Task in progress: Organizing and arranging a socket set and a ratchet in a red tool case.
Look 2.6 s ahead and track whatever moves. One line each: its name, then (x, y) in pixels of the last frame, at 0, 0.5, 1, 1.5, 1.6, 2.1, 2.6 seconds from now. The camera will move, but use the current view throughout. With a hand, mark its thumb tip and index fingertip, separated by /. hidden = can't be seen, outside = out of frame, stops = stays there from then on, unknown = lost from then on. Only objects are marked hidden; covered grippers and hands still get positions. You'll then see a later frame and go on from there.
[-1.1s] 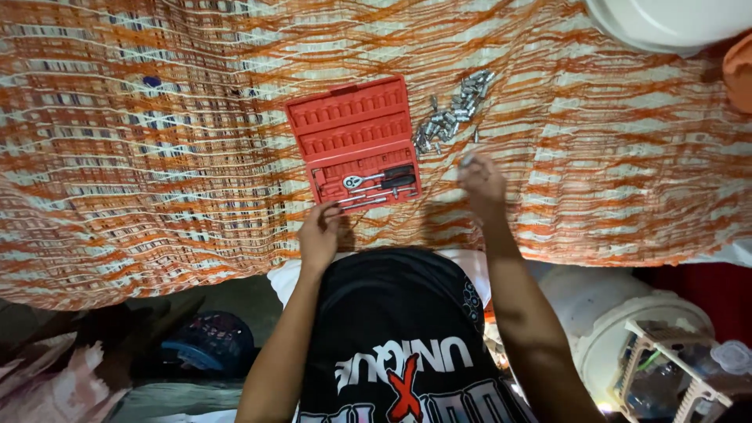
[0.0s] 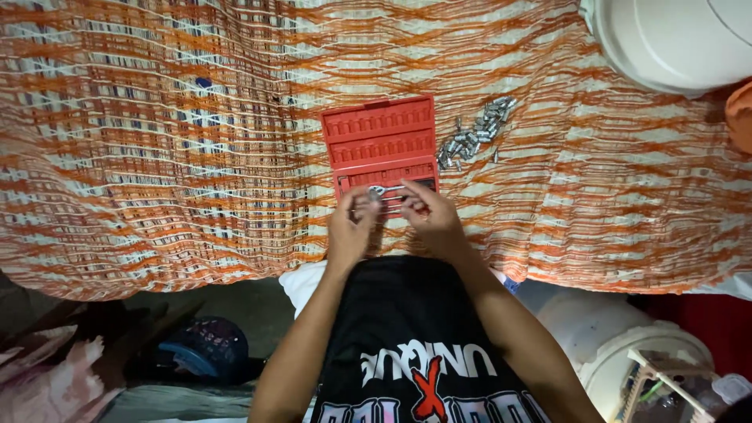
small silver socket: (375, 196) (354, 189) stops
left hand: (376, 206)/(371, 191) (355, 195)/(352, 183) (353, 191)/(353, 181) (363, 187)/(353, 183) (361, 187)/(354, 182) (354, 192)/(353, 189) (346, 204)/(337, 180)
right hand: (402, 209)/(403, 181) (448, 219)/(447, 207) (448, 218)/(447, 204) (449, 217)/(446, 205) (450, 217)/(448, 206) (454, 200)/(454, 192) (430, 193)/(434, 172)

